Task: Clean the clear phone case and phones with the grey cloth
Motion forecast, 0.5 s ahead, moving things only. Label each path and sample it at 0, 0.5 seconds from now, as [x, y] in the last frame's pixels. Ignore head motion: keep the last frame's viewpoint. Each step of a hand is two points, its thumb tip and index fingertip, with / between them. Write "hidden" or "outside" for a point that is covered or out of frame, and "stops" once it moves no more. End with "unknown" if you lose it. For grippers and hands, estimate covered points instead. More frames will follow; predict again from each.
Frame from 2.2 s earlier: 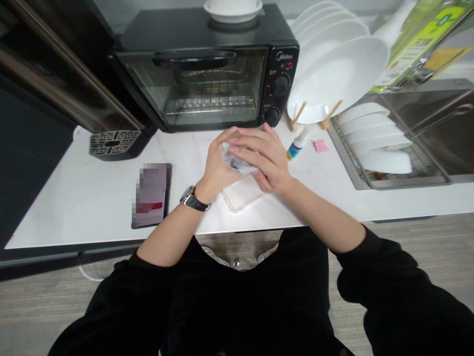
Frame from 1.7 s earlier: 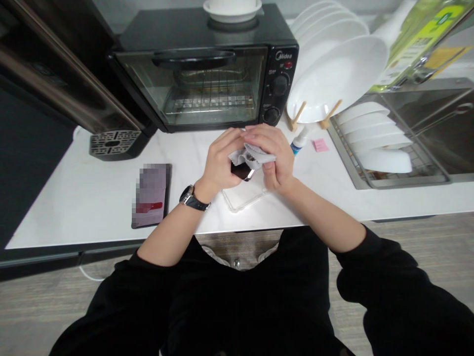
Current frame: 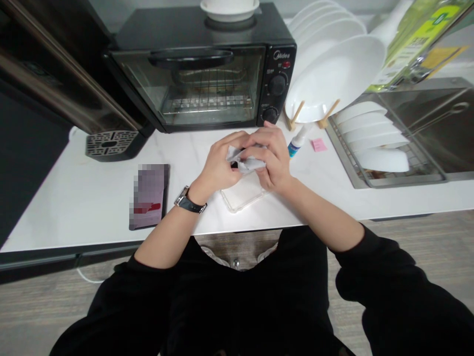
grey cloth: [248, 160] [256, 154]
right hand: [258, 171]/[237, 157] [265, 163]/[248, 151]

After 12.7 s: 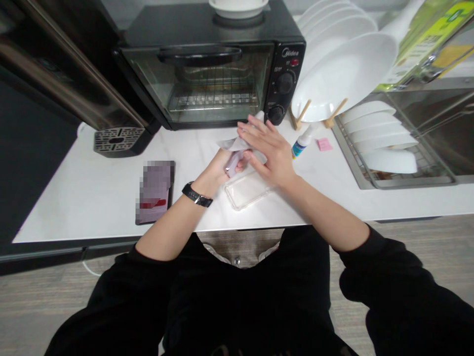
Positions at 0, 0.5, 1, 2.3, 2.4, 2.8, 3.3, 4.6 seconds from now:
black-screen smartphone: hidden [243, 156] hidden [239, 135] [238, 136] [252, 152] [250, 153] [253, 164]
grey cloth: [237, 143] [254, 130] [254, 124] [233, 153] [233, 153] [259, 119] [243, 133] [246, 136]
right hand: [243, 155]/[231, 133] [266, 130]/[251, 132] [260, 130]/[252, 128] [234, 173]/[238, 171] [234, 173]/[239, 171] [257, 125]/[262, 133] [240, 150]/[243, 152] [240, 149]/[246, 152]

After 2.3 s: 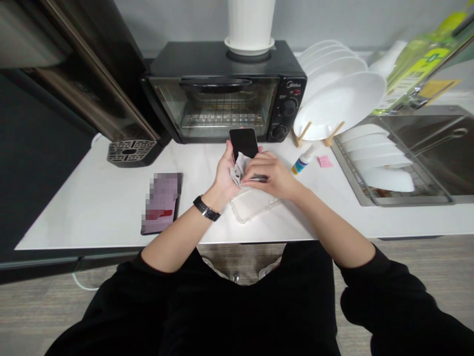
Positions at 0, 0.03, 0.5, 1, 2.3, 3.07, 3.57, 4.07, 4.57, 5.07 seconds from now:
black-screen smartphone: [246, 151] [245, 151] [258, 167] [256, 167] [258, 178] [257, 177] [256, 177] [237, 151] [256, 179] [243, 152]
grey cloth: [241, 168] [240, 168] [265, 138] [250, 151] [253, 153] [263, 136] [263, 143] [240, 160] [261, 155] [233, 183]
left hand: [230, 141]/[255, 136] [227, 141]/[253, 136] [246, 146]/[267, 148] [244, 143]/[262, 137] [256, 151]/[268, 142] unknown
right hand: [241, 187]/[245, 184] [241, 187]/[245, 184] [264, 144]/[268, 150] [247, 165]/[250, 167] [248, 165]/[253, 168] [263, 149]/[267, 156] [261, 154]/[263, 157] [246, 172]/[251, 175] [265, 150]/[265, 154] [239, 183]/[240, 181]

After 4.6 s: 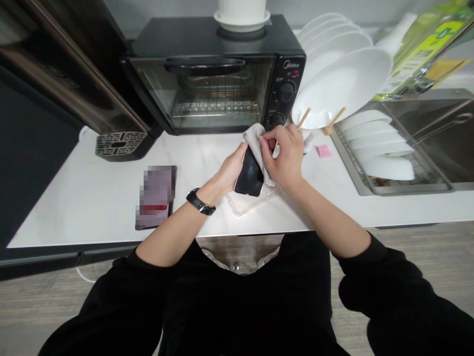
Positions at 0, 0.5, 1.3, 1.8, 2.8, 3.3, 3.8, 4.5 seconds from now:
black-screen smartphone: [252, 170] [238, 142] [253, 170] [230, 137] [244, 146] [243, 150] [254, 155] [251, 155]
grey cloth: [256, 144] [228, 175] [256, 143] [237, 172] [241, 177] [249, 156] [244, 174] [254, 153]
left hand: [250, 135]/[263, 137] [221, 124]/[245, 116] [251, 132]/[266, 137] [210, 120]/[239, 114] [232, 125]/[254, 122] [229, 124]/[248, 118] [242, 131]/[257, 130] [240, 126]/[257, 123]
right hand: [260, 138]/[261, 144] [234, 174]/[235, 173] [260, 138]/[258, 142] [237, 166]/[238, 167] [236, 170]/[236, 169] [257, 141]/[255, 144] [246, 156]/[243, 156] [263, 137]/[260, 138]

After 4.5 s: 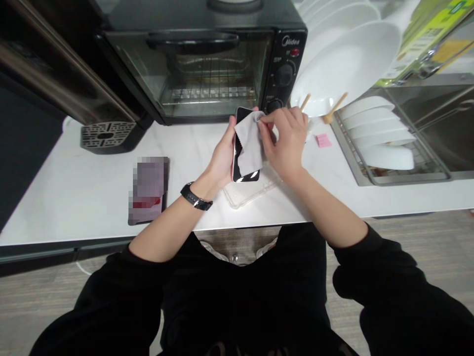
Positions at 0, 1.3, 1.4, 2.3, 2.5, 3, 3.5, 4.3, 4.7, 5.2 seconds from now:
black-screen smartphone: [247, 145] [248, 160] [247, 143] [244, 137] [243, 135] [241, 145] [256, 190] [277, 209] [263, 217] [262, 209]
grey cloth: [250, 142] [250, 150] [245, 162] [246, 160] [236, 180] [303, 186] [307, 188] stops
clear phone case: [247, 190] [247, 190] [247, 190] [247, 190] [247, 190] [247, 190] [248, 194] [248, 199] [243, 198] [242, 189]
left hand: [234, 113]/[252, 111] [244, 121]/[257, 119] [238, 116]/[257, 113] unknown
right hand: [260, 125]/[256, 127] [253, 131]/[252, 132] [243, 142]/[243, 142] [247, 139]/[245, 140] [227, 162]/[228, 164] [328, 182]/[324, 180] [239, 230]/[268, 175] [276, 234]/[287, 194] [266, 241]/[274, 204] [260, 227]/[276, 195]

